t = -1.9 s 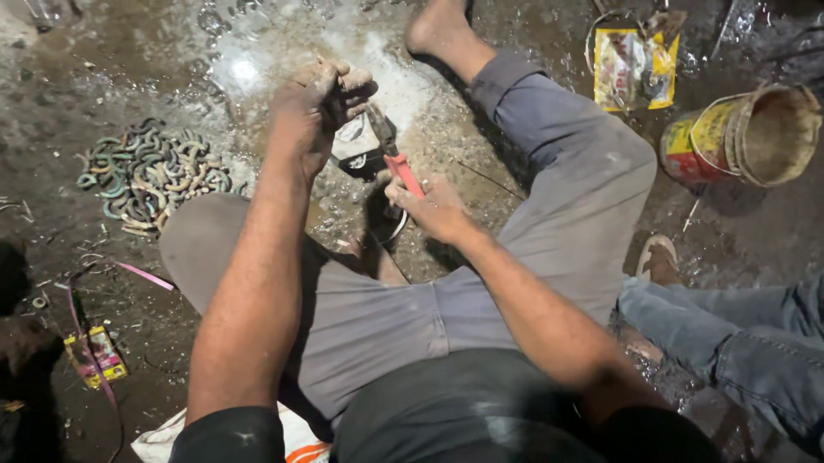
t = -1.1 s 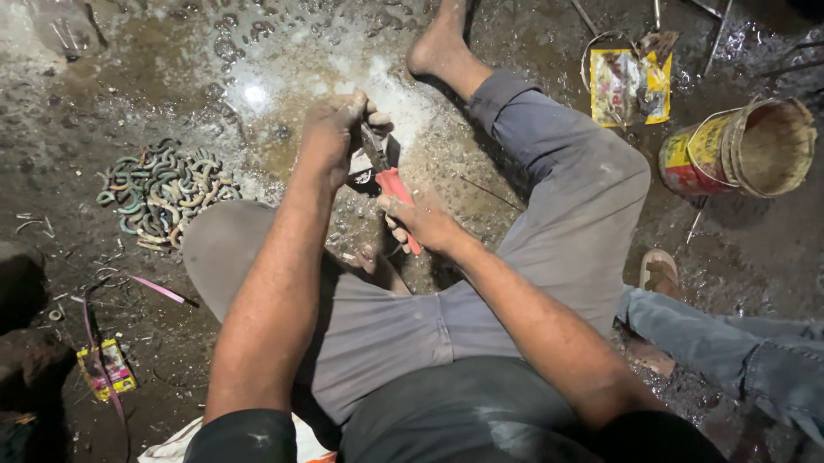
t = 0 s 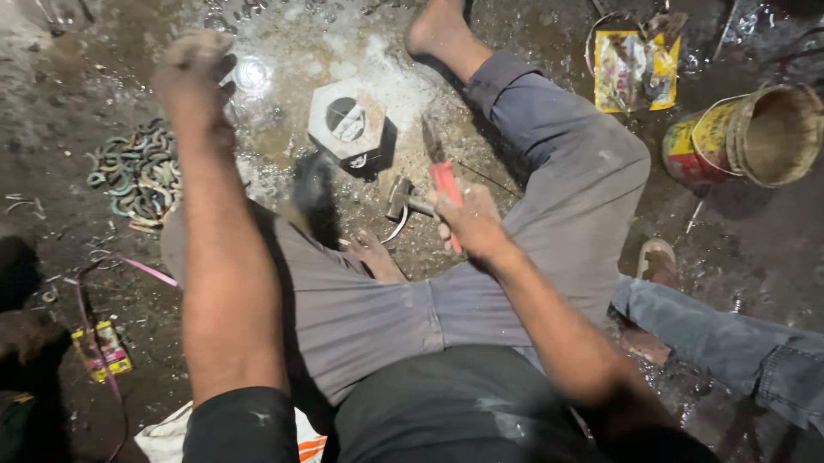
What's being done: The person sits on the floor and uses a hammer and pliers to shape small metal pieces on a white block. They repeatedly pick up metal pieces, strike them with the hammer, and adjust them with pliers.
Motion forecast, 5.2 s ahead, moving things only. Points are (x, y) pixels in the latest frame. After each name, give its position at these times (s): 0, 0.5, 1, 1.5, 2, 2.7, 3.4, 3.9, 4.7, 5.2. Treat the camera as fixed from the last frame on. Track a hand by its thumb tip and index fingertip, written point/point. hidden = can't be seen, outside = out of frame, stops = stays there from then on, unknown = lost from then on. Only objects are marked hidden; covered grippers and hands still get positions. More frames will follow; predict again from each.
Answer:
red-handled pliers: (440, 170) (402, 177) (407, 161) (400, 178) (405, 178) (417, 160) (445, 172) stops
metal hammer: (420, 206) (420, 206) (420, 206) (420, 206) (420, 206) (420, 206) (408, 210) (419, 220) (390, 133) (388, 144)
small thin metal piece: hidden hidden hidden (17, 279) (25, 250) (230, 92) (359, 132) stops
left hand: (208, 46)/(212, 45) (341, 80)/(347, 79) unknown
right hand: (428, 201)/(432, 211) (398, 202)/(408, 209) (404, 186)/(407, 185) (398, 203)/(412, 212) (403, 205)/(422, 210) (420, 185)/(433, 183) (416, 218)/(418, 208) (401, 219)/(410, 209) (374, 135)/(385, 139) (374, 143)/(386, 136)

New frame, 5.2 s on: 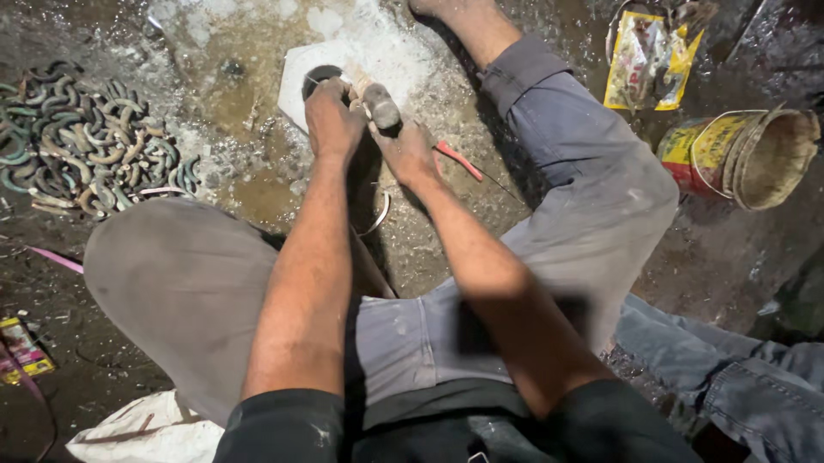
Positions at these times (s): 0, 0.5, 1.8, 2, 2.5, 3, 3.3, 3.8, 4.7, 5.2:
metal hammer: (390, 122) (410, 99) (398, 109) (413, 93) (407, 97) (407, 147) (397, 152) (402, 174) stops
small thin metal piece: (357, 98) (363, 92) (363, 97) (367, 98) (366, 98) (366, 97) (374, 75) (427, 115) (360, 90) (333, 80)
left hand: (355, 102)/(351, 98) (354, 99)/(347, 93) (359, 100)/(350, 94) (356, 100)/(351, 96) (352, 102)/(348, 96) (355, 98)/(352, 93) (370, 87)/(372, 85) (378, 110)/(378, 100) (234, 25)/(227, 23) (255, 31)/(245, 23)
right hand: (375, 122)/(389, 112) (385, 115)/(397, 117) (379, 118)/(393, 114) (391, 108)/(404, 116) (385, 113)/(394, 116) (393, 160)/(411, 159) (401, 149)/(411, 137) (418, 130)/(418, 111) (324, 99)/(328, 91) (333, 93)/(341, 89)

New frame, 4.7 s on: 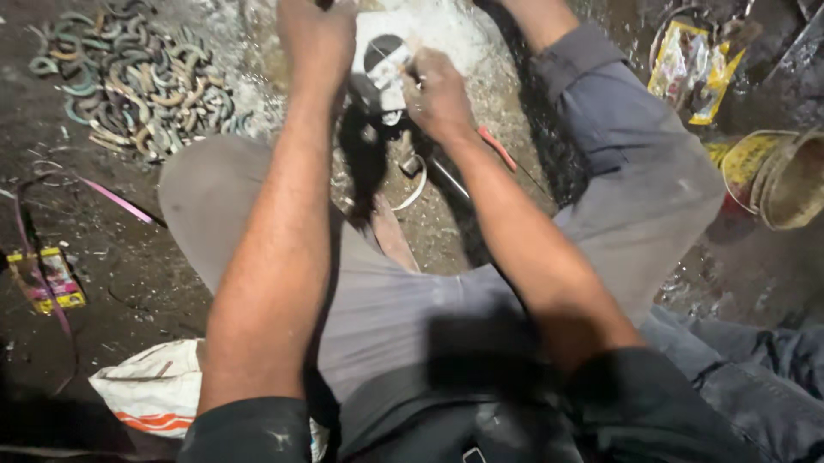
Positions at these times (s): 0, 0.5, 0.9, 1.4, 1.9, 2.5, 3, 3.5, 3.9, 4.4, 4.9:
small thin metal piece: (450, 70) (418, 60) (431, 61) (449, 64) (437, 44) (401, 80) (423, 51) (436, 46) (418, 45) (433, 49) (449, 54)
left hand: outside (363, 2)/outside (375, 20)/(361, 10) (438, 72)/(448, 56) (431, 56)/(429, 37) (365, 13)/outside (417, 42)/(415, 39) (434, 55)/(432, 32) (361, 12)/outside (382, 29)/(364, 6) (424, 63)/(423, 42)
right hand: (406, 76)/(413, 69) (416, 72)/(425, 69) (419, 85)/(425, 80) (440, 81)/(450, 72) (440, 52)/(448, 39) (403, 82)/(408, 73) (427, 65)/(436, 63) (441, 59)/(452, 43) (424, 58)/(437, 58) (418, 73)/(426, 74) (439, 68)/(446, 52)

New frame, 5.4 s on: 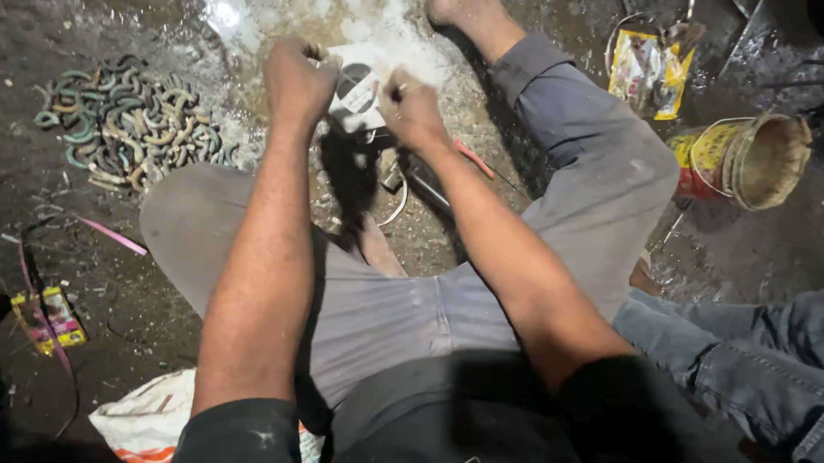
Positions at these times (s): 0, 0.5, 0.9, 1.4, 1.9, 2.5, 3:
small thin metal piece: (380, 92) (360, 111) (391, 112) (430, 114) (451, 136) (432, 133) (427, 130)
right hand: (382, 94)/(392, 94) (367, 117)/(363, 106) unknown

